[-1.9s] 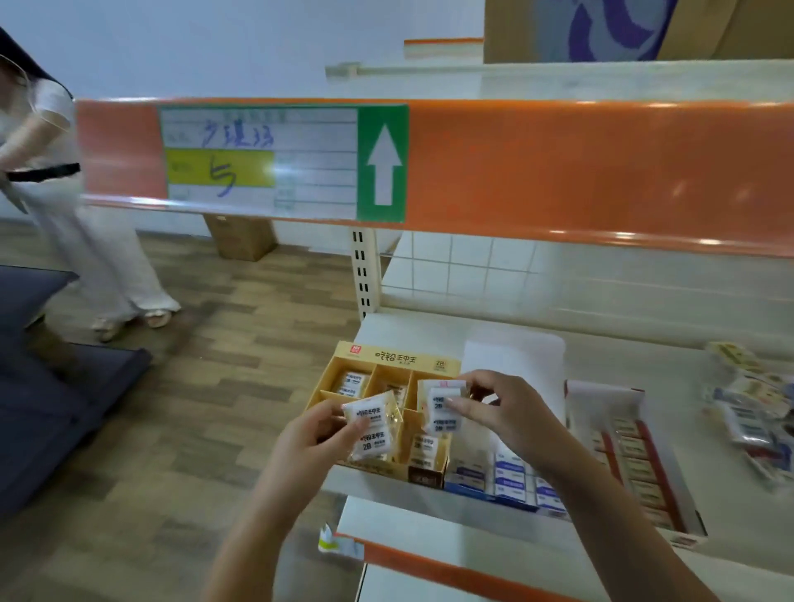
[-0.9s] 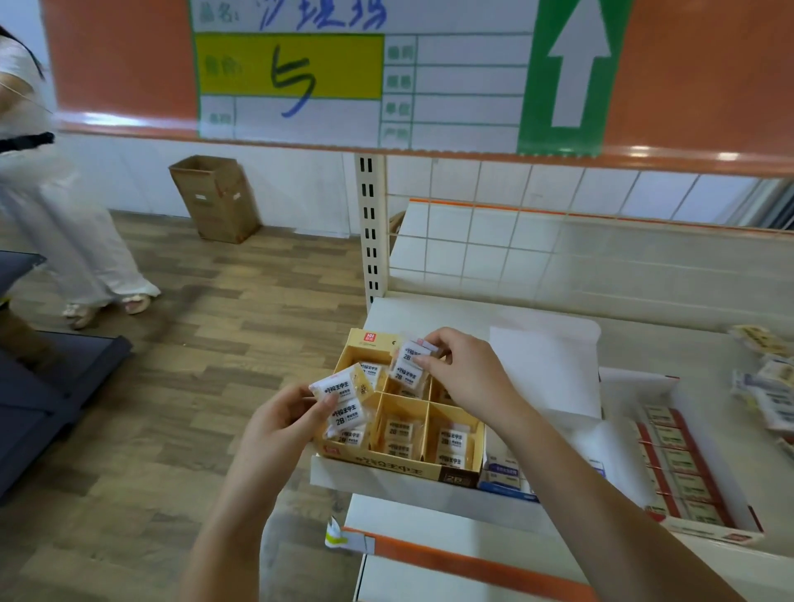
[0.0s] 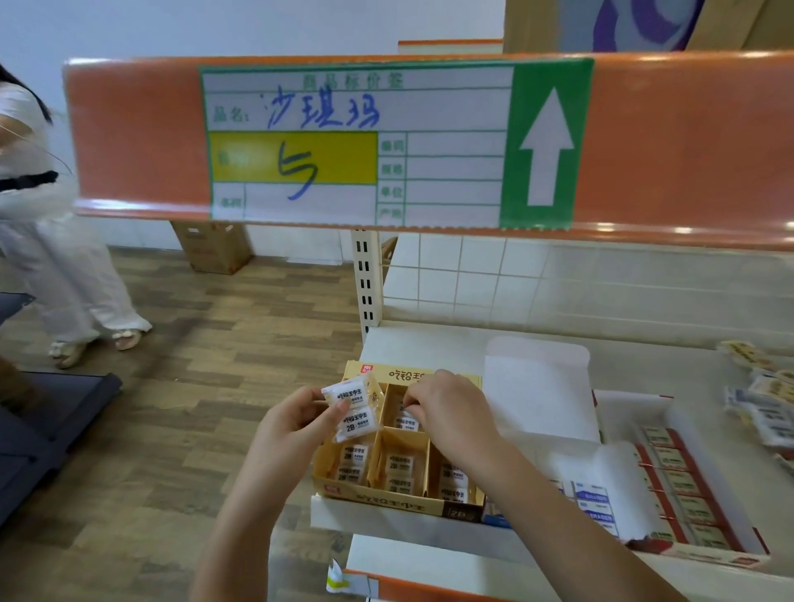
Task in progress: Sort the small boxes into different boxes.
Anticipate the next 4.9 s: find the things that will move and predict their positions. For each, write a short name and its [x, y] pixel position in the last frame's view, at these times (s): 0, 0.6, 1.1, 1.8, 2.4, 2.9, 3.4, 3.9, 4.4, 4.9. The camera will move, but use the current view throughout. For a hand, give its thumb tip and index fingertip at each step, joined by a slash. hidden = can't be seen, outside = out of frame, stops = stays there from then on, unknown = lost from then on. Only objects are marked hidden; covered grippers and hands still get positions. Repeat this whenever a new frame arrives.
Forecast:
clear-wrapped white 2B eraser pack: [351, 408] [445, 393] [458, 412] [457, 419] stops
left hand: [346, 402]/[352, 407] [449, 379]/[442, 376] [459, 394]/[459, 380] [463, 395]/[465, 386] [486, 378]/[472, 385] [691, 367]/[669, 352] outside outside outside outside
right hand: [402, 394]/[402, 395] [467, 440]/[461, 428] [474, 458]/[464, 441] [474, 456]/[465, 435] [493, 436]/[488, 429] [748, 394]/[743, 374] outside outside outside outside

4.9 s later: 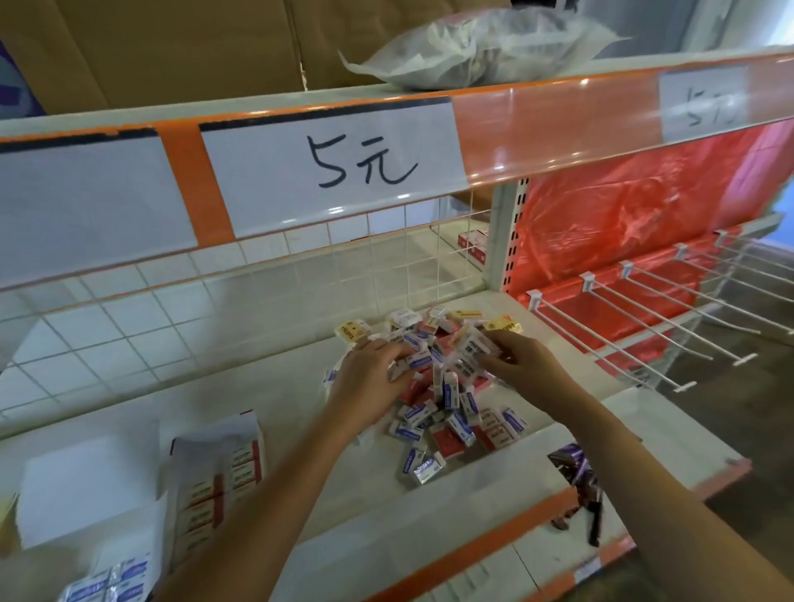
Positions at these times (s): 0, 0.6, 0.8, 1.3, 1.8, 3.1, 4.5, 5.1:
clear-wrapped white 2B eraser pack: [471, 351] [393, 425] [329, 457] [84, 528] outside outside outside outside
blue and white eraser: [399, 367] [340, 445] [276, 489] outside outside outside outside hidden
left hand: [416, 365]/[412, 340] [338, 462]/[334, 435] [276, 513]/[263, 491] outside outside outside [9, 581]/[37, 549] [11, 580]/[31, 570]
right hand: [475, 358]/[468, 347] [400, 417]/[404, 431] [334, 448]/[347, 463] [84, 512]/[102, 523] outside outside [161, 526]/[166, 500] [150, 532]/[171, 490]

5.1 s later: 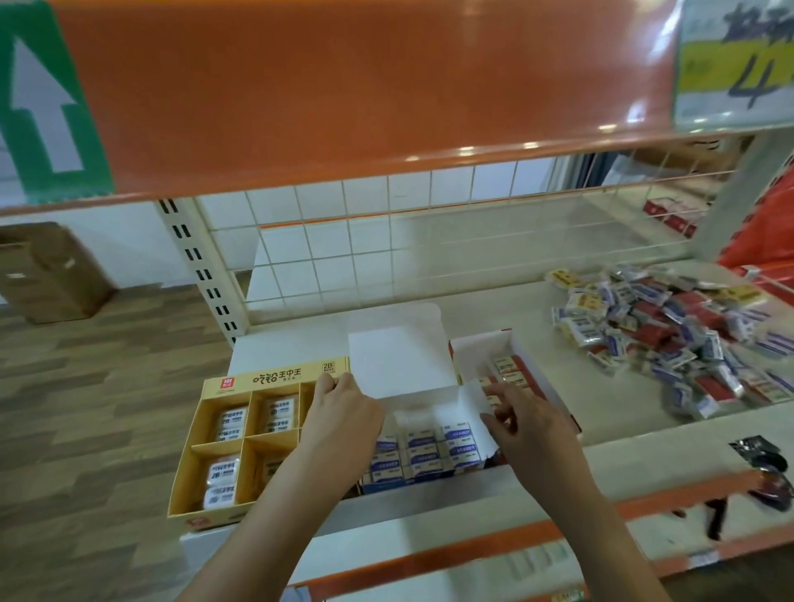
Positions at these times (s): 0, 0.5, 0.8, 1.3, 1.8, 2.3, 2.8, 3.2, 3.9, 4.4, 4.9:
red and white eraser: hidden hidden hidden hidden hidden hidden hidden hidden [689, 304] [743, 312] [790, 369]
blue and white eraser: hidden hidden hidden hidden hidden [783, 345] [778, 346] [774, 346] [770, 351] outside outside
left hand: [371, 418]/[373, 416] [375, 418]/[378, 415] [423, 388]/[401, 399] [567, 314]/[552, 318] [708, 315]/[688, 313] [713, 310]/[708, 302] [672, 314]/[681, 314] [697, 296]/[695, 280] [700, 304]/[684, 285] [753, 321]/[739, 293] [788, 385]/outside
right hand: [481, 405]/[485, 376] [483, 406]/[486, 382] [500, 366]/[500, 360] [595, 336]/[587, 320] [759, 347]/[746, 325] outside/[793, 340] [781, 346]/[771, 327] [775, 343]/[768, 327] [767, 346]/[765, 336] outside outside

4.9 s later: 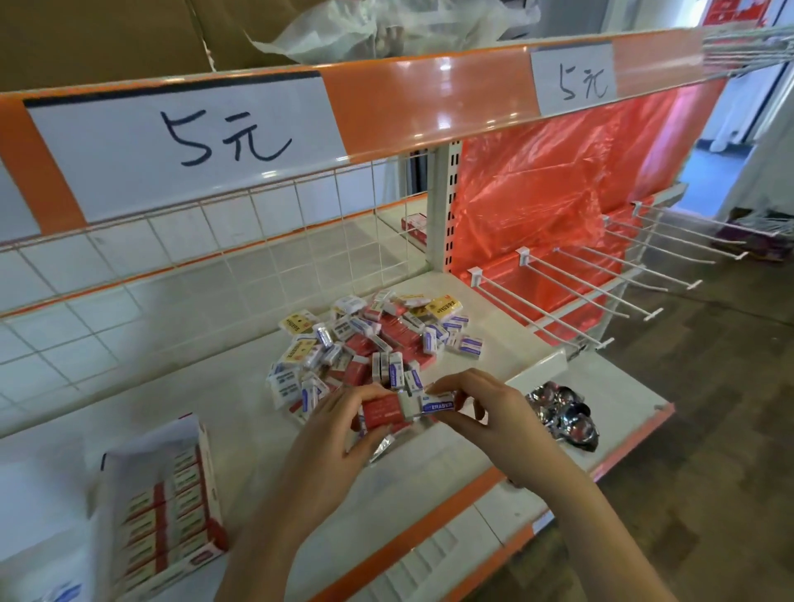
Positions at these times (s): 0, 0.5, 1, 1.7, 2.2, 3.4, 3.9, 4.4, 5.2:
red and white eraser: [386, 410] [374, 417] [363, 426] [303, 475] [165, 467] [139, 477] stops
blue and white eraser: [435, 402] [428, 409] [416, 418] [343, 449] [263, 475] [199, 502] [194, 504] [180, 486] outside
left hand: [391, 424]/[394, 390] [375, 413]/[387, 409] [379, 425]/[380, 426] [319, 490]/[304, 483] [164, 474]/[164, 466] [132, 463]/[135, 469] [140, 462]/[145, 465] [107, 456]/[122, 434] outside
right hand: [432, 411]/[426, 392] [426, 416]/[422, 397] [413, 425]/[410, 407] [346, 456]/[335, 438] [268, 481]/[259, 463] [207, 504]/[204, 485] [204, 506]/[201, 489] [187, 491]/[186, 472] outside

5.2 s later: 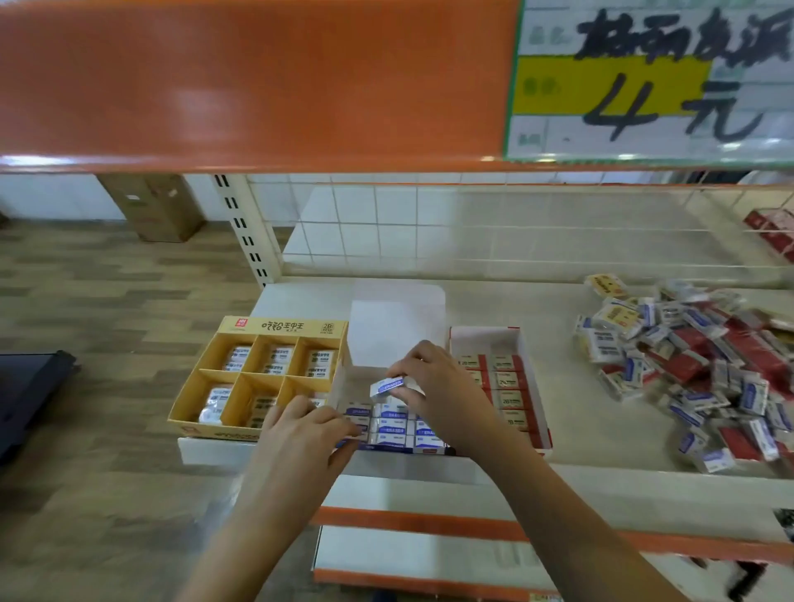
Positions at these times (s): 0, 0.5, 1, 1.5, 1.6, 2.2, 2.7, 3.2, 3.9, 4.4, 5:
blue and white eraser: [388, 386] [365, 390] [359, 397] stops
red and white eraser: hidden hidden hidden hidden hidden hidden [690, 364] [687, 360] [687, 367] [778, 377] [777, 427]
left hand: [356, 485]/[357, 453] [352, 489]/[354, 464] [350, 504]/[346, 477] [424, 329]/[431, 322] [450, 312]/[452, 309] [659, 338]/[645, 331] [698, 373]/[692, 353] [698, 370]/[684, 348] [702, 375]/[693, 356] [788, 357]/[773, 353] [771, 405]/[749, 416]
right hand: [387, 378]/[383, 364] [364, 377]/[359, 362] [359, 385]/[358, 384] [437, 334]/[433, 320] [476, 327]/[470, 312] [698, 370]/[692, 347] outside outside outside outside outside

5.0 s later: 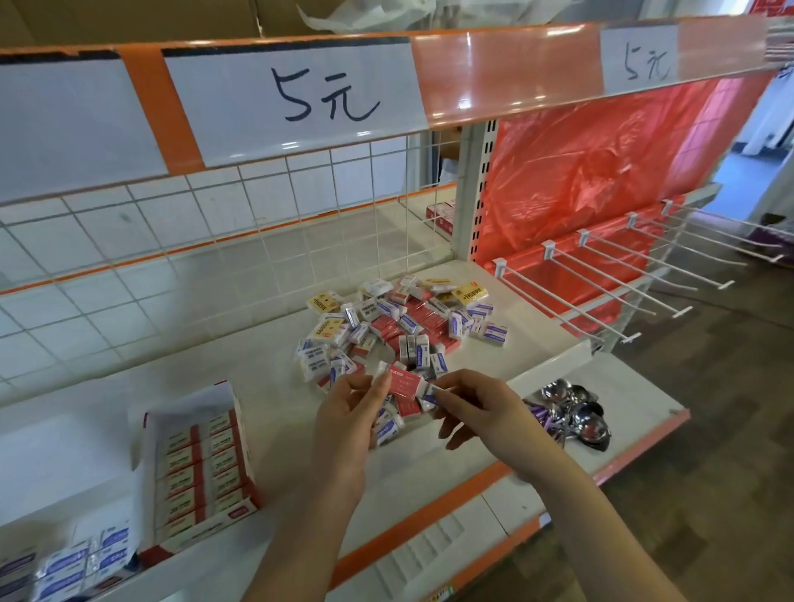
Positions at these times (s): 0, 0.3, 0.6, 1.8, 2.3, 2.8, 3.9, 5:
red and white eraser: [401, 381] [400, 390] [395, 400] [392, 424] [345, 430] [163, 475] outside outside
blue and white eraser: [429, 395] [430, 396] [429, 407] [439, 419] [398, 421] [251, 449] [38, 539] [35, 549]
left hand: [387, 367]/[386, 381] [394, 381]/[384, 361] [387, 398]/[381, 377] [375, 402]/[386, 422] [323, 419]/[335, 422] [130, 473]/[151, 474] outside outside
right hand: [435, 392]/[427, 394] [437, 391]/[427, 393] [433, 403]/[424, 400] [434, 428]/[422, 411] [393, 428]/[382, 415] [253, 458]/[241, 445] [41, 537]/[47, 518] [58, 501]/[64, 483]

